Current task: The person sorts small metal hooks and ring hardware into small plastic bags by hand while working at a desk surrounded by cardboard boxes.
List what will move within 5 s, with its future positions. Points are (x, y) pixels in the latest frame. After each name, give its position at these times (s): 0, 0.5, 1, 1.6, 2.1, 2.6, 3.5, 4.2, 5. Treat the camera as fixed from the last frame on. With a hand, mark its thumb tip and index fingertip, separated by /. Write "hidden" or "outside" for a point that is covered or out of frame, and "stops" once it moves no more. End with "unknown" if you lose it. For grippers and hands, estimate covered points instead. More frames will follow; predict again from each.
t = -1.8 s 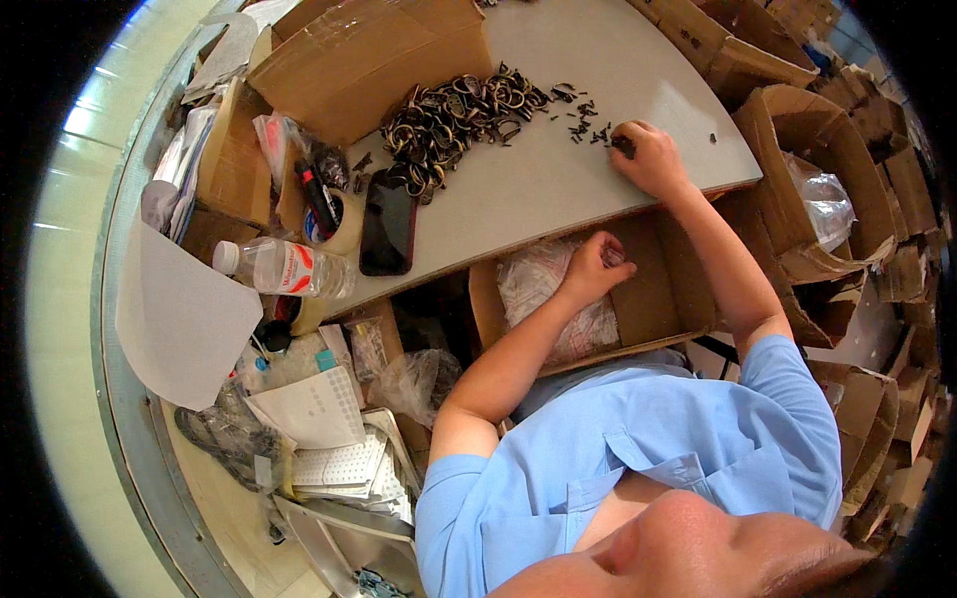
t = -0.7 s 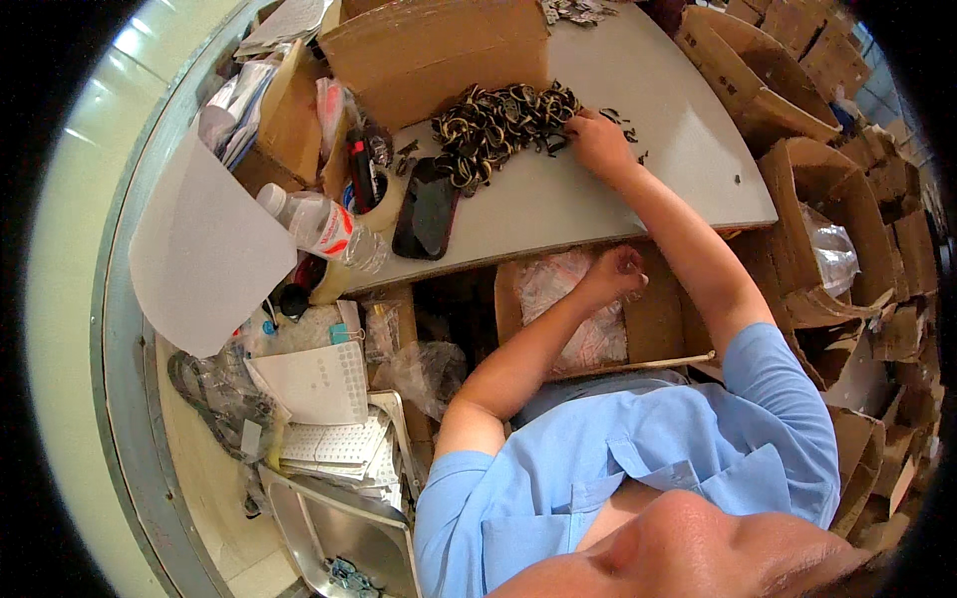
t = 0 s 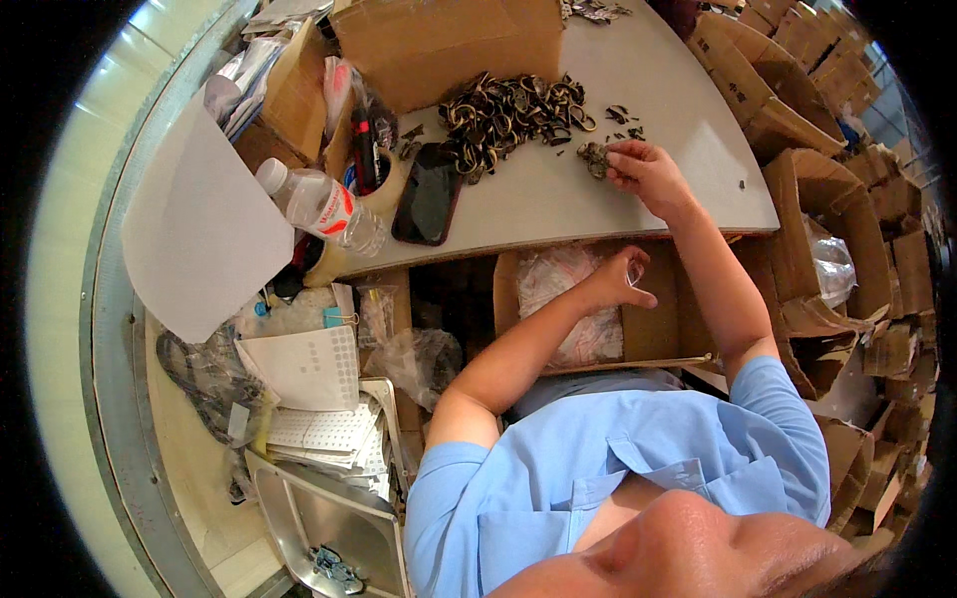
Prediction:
small clear plastic bag: (636, 274) (630, 264) (629, 263) (637, 275) (641, 282) (668, 232) hidden hidden hidden
small clear plastic bag: hidden hidden hidden hidden hidden hidden (618, 294) (631, 264) (641, 274)
bunch of bronze hooks: (594, 157) (591, 157) (631, 260) (637, 276) (640, 286) (663, 233) hidden hidden hidden
left hand: (654, 301)/(645, 267) (647, 284)/(642, 264) (650, 273)/(642, 249) (649, 295)/(658, 255) (645, 265)/(645, 267) (639, 259)/(636, 265) (609, 298)/(609, 285) (637, 277)/(634, 280) (638, 270)/(641, 272)
right hand: (611, 158)/(607, 153) (614, 150)/(606, 145) (644, 257)/(641, 250) (653, 286)/(652, 275) (651, 276)/(653, 268) (658, 196)/(657, 195) (652, 272)/(652, 266) (643, 270)/(642, 264) (642, 278)/(648, 271)

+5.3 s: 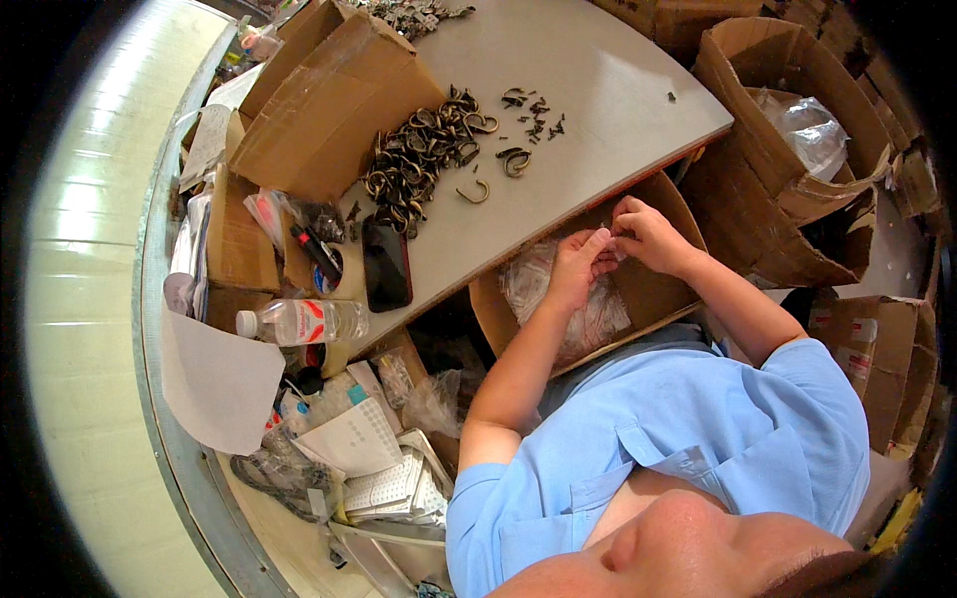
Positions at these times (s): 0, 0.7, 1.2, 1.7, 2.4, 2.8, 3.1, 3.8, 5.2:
small clear plastic bag: (612, 245) (602, 242) (608, 244) (602, 247) (605, 241) (600, 236) (596, 232) (599, 232) (616, 232)
small cluster of bronze hooks: (514, 160) (514, 160) (514, 160) (514, 160) (514, 160) (514, 160) (514, 160) (512, 157) (615, 236)
pinch of small dark screws: hidden hidden hidden hidden (560, 126) (579, 128) (586, 227) hidden hidden
left hand: (601, 232)/(610, 238) (600, 232)/(606, 239) (605, 245)/(600, 252) (577, 216)/(598, 237) (628, 251)/(612, 241) (628, 249)/(612, 238) (625, 241)/(613, 227) (626, 242)/(613, 231) (608, 233)/(608, 226)
right hand: (616, 245)/(618, 237) (613, 239)/(614, 224) (625, 244)/(614, 237) (639, 278)/(621, 263) (591, 146)/(576, 136) (584, 132)/(579, 127) (595, 207)/(587, 202) (507, 143)/(506, 133) (627, 233)/(626, 222)

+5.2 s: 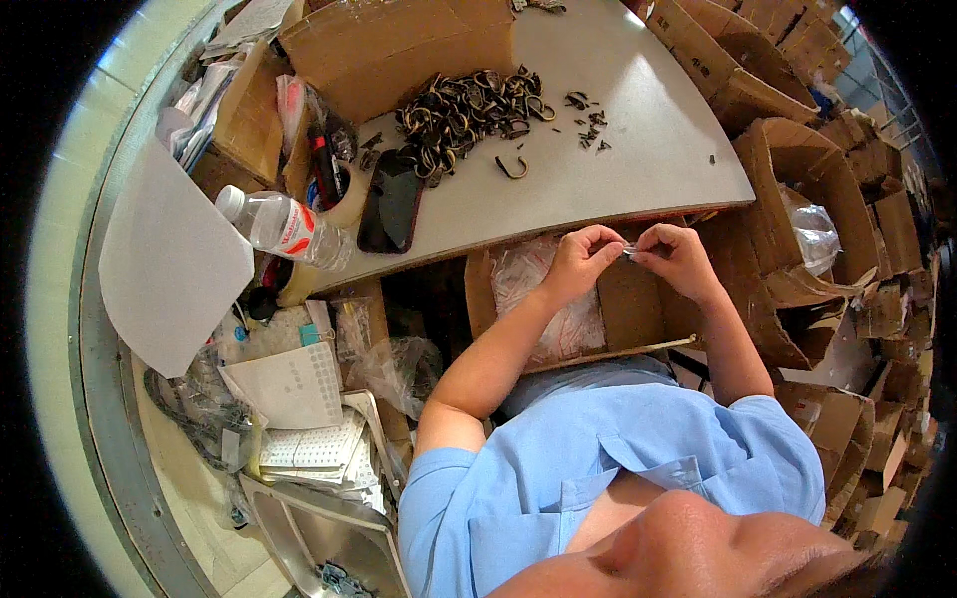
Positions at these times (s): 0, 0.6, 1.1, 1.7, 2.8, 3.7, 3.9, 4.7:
small clear plastic bag: hidden hidden hidden (596, 275) (607, 259) (606, 248) (605, 248) (603, 272)
left hand: (622, 252)/(622, 246) (607, 234)/(610, 240) (566, 301)/(578, 271) (598, 266)/(601, 250) (600, 249)/(598, 250) (613, 258)/(612, 261) (605, 256)/(610, 257) (596, 258)/(597, 267)
right hand: (639, 257)/(641, 248) (632, 252)/(642, 250) (519, 33)/(517, 41) (612, 272)/(611, 261) (623, 256)/(627, 246) (615, 264)/(621, 255) (615, 268)/(622, 255) (621, 284)/(614, 275)

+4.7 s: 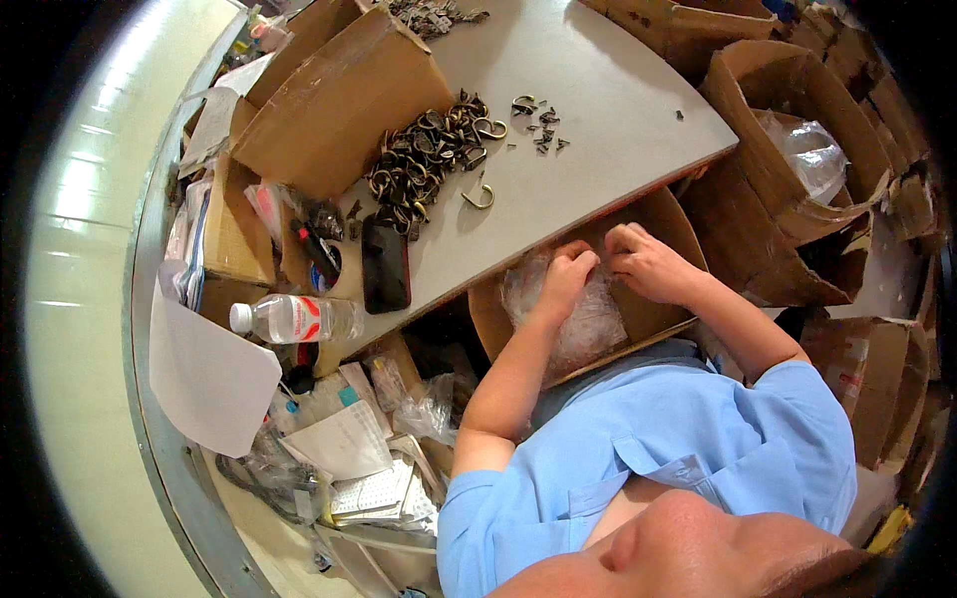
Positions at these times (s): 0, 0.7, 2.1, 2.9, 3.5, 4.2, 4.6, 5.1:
small clear plastic bag: (603, 268) (620, 261) (618, 256) (616, 261) (617, 262) (617, 264) (620, 261) (610, 265)
single bronze hook: (478, 197) (478, 197) (478, 197) (478, 197) (478, 197) (478, 197) (477, 196) (534, 233)
pair of bronze hooks: (525, 105) (525, 105) (525, 105) (513, 123) (516, 132) (499, 142) (480, 183) (538, 231)
pinch of small dark screws: hidden (564, 142) (584, 222) hidden hidden hidden hidden hidden
left hand: (593, 256)/(598, 263) (637, 273)/(612, 233) (620, 257)/(611, 238) (625, 255)/(618, 240) (623, 252)/(615, 237) (626, 254)/(618, 239) (629, 256)/(621, 238) (621, 255)/(610, 232)
right hand: (622, 275)/(612, 269) (649, 271)/(627, 271) (583, 203)/(581, 197) (512, 114)/(516, 106) (521, 134)/(522, 122) (499, 137)/(493, 126) (481, 184)/(486, 170) (545, 223)/(536, 210)

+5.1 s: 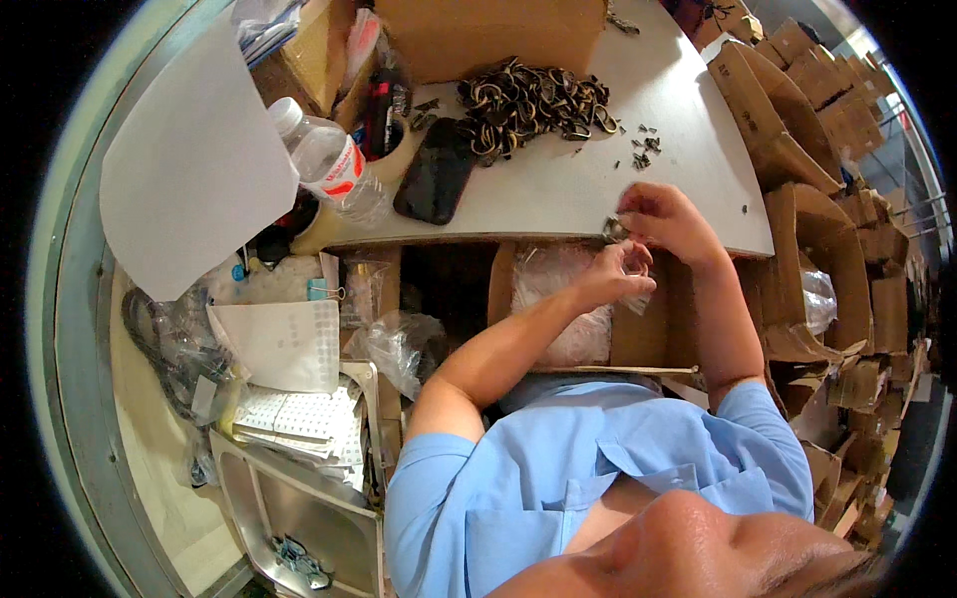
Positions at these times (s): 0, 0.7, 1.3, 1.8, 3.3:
small clear plastic bag: (637, 292) (641, 285) (640, 293) (661, 108) hidden
pair of bronze hooks: (613, 229) (644, 281) (642, 295) (664, 123) hidden
left hand: (653, 289)/(650, 265) (651, 303)/(661, 267) (642, 271)/(641, 274) (626, 303)/(628, 297) (632, 268)/(637, 267)
right hand: (620, 226)/(616, 211) (655, 296)/(650, 286) (656, 284)/(660, 276) (691, 98)/(686, 103) (645, 279)/(647, 279)

